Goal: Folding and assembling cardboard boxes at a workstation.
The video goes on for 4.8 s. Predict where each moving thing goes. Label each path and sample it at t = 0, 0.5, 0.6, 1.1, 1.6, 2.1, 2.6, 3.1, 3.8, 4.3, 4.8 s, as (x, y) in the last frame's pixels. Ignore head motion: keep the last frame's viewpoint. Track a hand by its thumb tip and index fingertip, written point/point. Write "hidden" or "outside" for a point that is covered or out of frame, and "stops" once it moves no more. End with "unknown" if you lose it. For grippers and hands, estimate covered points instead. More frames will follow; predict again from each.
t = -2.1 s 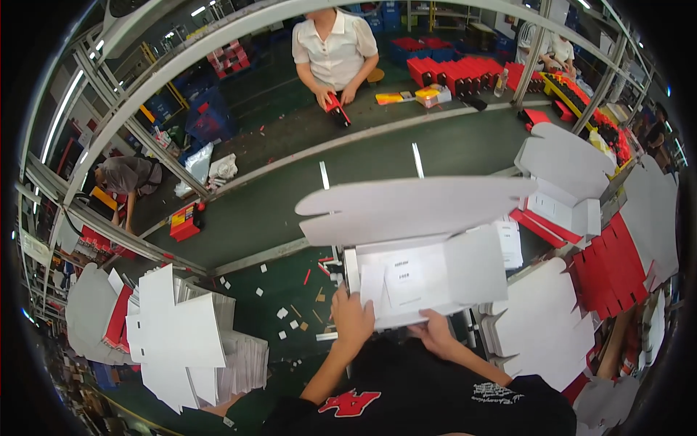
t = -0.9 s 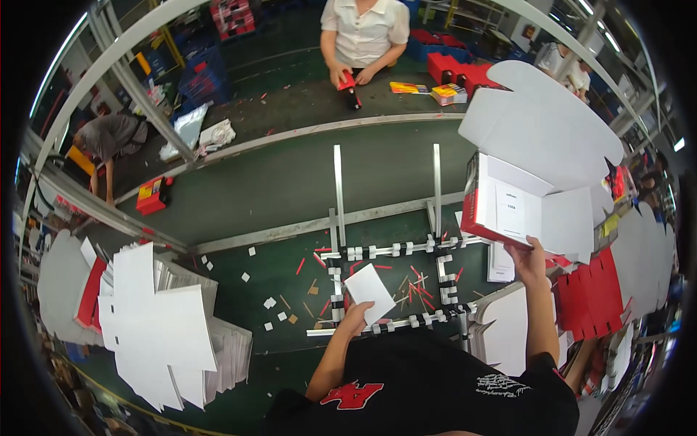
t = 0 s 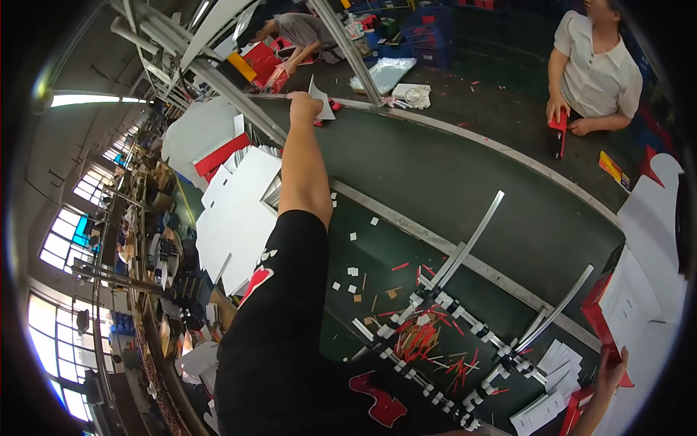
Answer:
open red and white cardboard box with leaflet: (645, 286) (637, 289) (633, 290) (629, 311) (626, 317) (632, 273) (618, 250) (612, 244) (614, 242) (602, 235) (569, 320)
small white paper card: (320, 101) (376, 52) (422, 100) (442, 329) (426, 332) (433, 336) (437, 336) (438, 339) (440, 338) (445, 340) (451, 351)
left hand: (322, 104)/(294, 96) (385, 68)/(359, 70) (448, 137)/(411, 108) (437, 340)/(429, 317) (421, 336)/(415, 308) (435, 351)/(423, 322) (435, 357)/(420, 326) (434, 360)/(421, 325) (432, 359)/(426, 323) (445, 356)/(429, 323) (465, 332)/(467, 345)
right hand: (625, 347)/(618, 343) (616, 362)/(609, 359) (610, 364)/(604, 361) (596, 350)/(591, 344) (600, 354)/(591, 354) (622, 325)/(618, 325) (607, 300)/(602, 302) (603, 295)/(598, 294) (600, 292)/(592, 292) (596, 278)/(588, 277) (497, 341)/(501, 330)

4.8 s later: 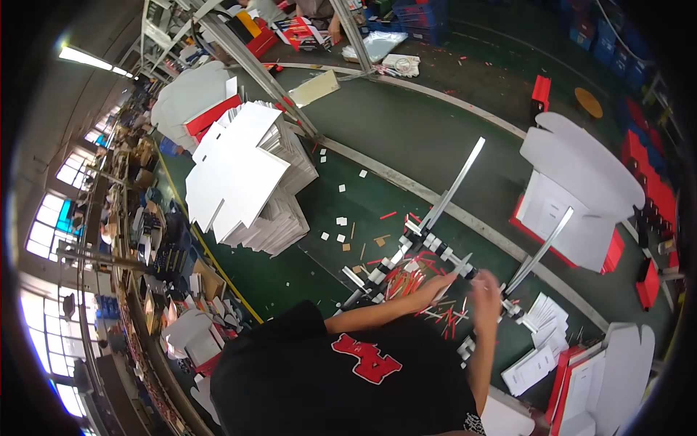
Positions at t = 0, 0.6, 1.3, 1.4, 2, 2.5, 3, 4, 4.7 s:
open red and white cardboard box with leaflet: (572, 202) (572, 202) (572, 202) (572, 202) (539, 142) (567, 100) (489, 135) (353, 119) (348, 152)
small white paper card: (444, 288) (440, 289) (411, 271) (404, 272) (400, 283) (393, 264) (410, 290) stops
left hand: (455, 274)/(457, 289) (442, 293)/(445, 294) (412, 291)/(408, 268) (405, 293)/(401, 271) (401, 299)/(394, 278) (397, 280)/(387, 261) (378, 190)/(391, 188) (332, 167)/(314, 164) (346, 193)/(330, 192)
right hand: (486, 281)/(489, 273) (434, 302)/(427, 300) (557, 286)/(554, 286) (562, 260)/(562, 264) (564, 207)/(565, 210) (606, 164)/(608, 168) (574, 228)/(567, 230) (457, 216)/(484, 202) (469, 355)/(471, 351)

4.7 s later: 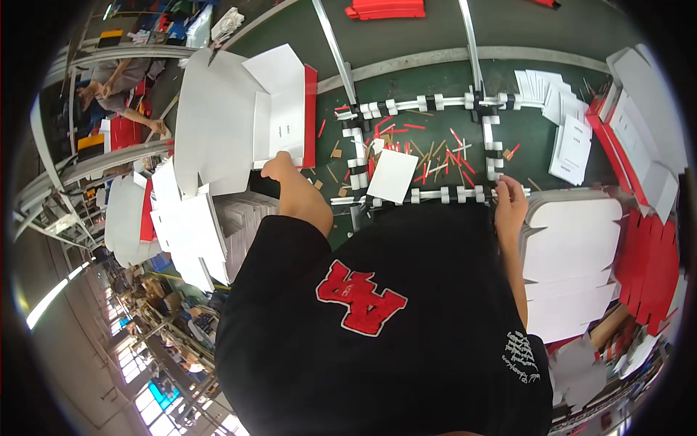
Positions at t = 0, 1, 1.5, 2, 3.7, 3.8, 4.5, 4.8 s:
open red and white cardboard box with leaflet: (253, 122) (252, 88) (258, 102) stops
white die-cut cardboard box blank: (568, 267) (568, 267) (582, 302) (560, 274) (455, 211) (454, 194) (422, 124) (433, 144)
left hand: (284, 150)/(274, 162) (260, 141)/(259, 147) (529, 231)/(527, 220) (547, 200)/(528, 172) (344, 200)/(341, 171) (341, 195)/(338, 169) (315, 156)/(304, 145) (314, 169)/(304, 154)
right hand: (503, 183)/(502, 178) (541, 274)/(554, 282) (510, 270)/(537, 275) (532, 285)/(534, 289) (606, 255)/(594, 218) (610, 236)/(595, 201) (533, 152)/(535, 139) (542, 165)/(542, 160)

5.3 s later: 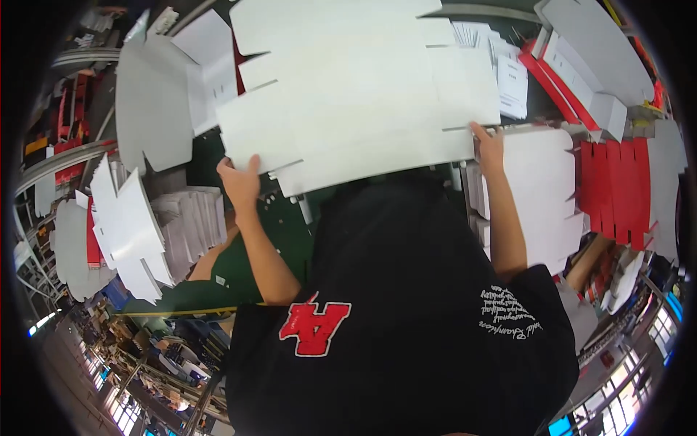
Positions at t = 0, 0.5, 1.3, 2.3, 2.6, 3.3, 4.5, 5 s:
white die-cut cardboard box blank: (354, 87) (347, 69) (358, 94) (352, 102) (354, 102) (351, 83) (342, 88) (348, 79)
left hand: (253, 155)/(233, 159) (346, 114)/(321, 90) (352, 126)/(325, 99) (338, 115)/(314, 101) (348, 115)/(319, 101) (348, 150)/(324, 152) (341, 143)/(303, 102) (341, 139)/(303, 98)
right hand: (475, 122)/(490, 120) (369, 107)/(373, 72) (369, 119)/(374, 88) (352, 129)/(342, 98) (356, 135)/(345, 100) (381, 166)/(376, 136) (398, 50)/(403, 42) (348, 153)/(329, 123)

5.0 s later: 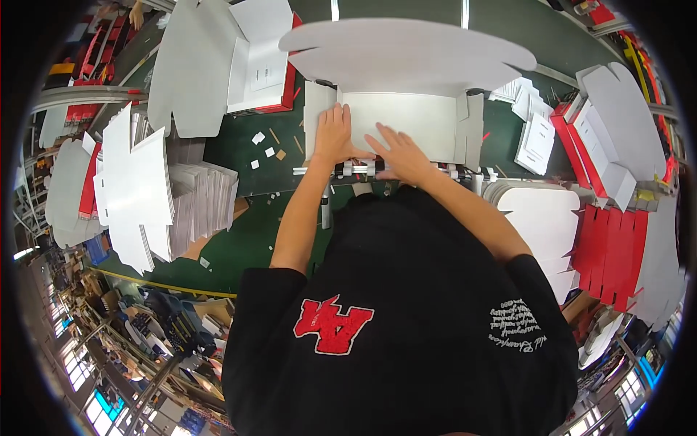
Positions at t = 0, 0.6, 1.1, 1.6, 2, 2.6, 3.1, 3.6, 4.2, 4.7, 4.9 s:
white die-cut cardboard box blank: (397, 98) (397, 99) (395, 99) (415, 103) (401, 104) (408, 90) (411, 114) (399, 91) (394, 98) (406, 110) (399, 102)
left hand: (375, 154)/(349, 104) (326, 124)/(310, 106) (335, 122)/(336, 116) (365, 124)/(342, 115) (337, 125)/(327, 117) (480, 27)/(484, 9) (470, 96)/(464, 92) (481, 139)/(492, 115) (453, 168)/(459, 136) (355, 127)/(323, 117) (337, 130)/(324, 122)
right hand: (380, 169)/(370, 135) (374, 165)/(342, 127) (355, 159)/(340, 114) (376, 168)/(379, 147) (482, 128)/(466, 124) (462, 125)/(462, 121) (462, 124)/(460, 122) (459, 114)/(458, 127) (472, 91)/(474, 91) (473, 105)/(473, 101) (473, 102)/(470, 99)

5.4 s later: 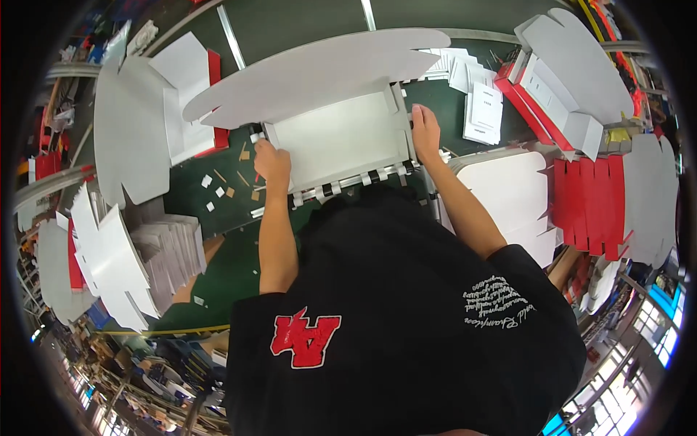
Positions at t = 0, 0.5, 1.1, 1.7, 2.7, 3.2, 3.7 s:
left hand: (279, 150)/(269, 145) (285, 151)/(275, 145) (285, 151)/(275, 141) (296, 160)/(280, 150) (275, 151)/(261, 149) (284, 178)/(271, 174) (302, 179)/(297, 176)
right hand: (418, 108)/(418, 105) (394, 112)/(410, 110) (408, 115)/(414, 102) (403, 111)/(408, 95) (389, 120)/(398, 93) (313, 168)/(319, 141) (291, 156)/(315, 140)

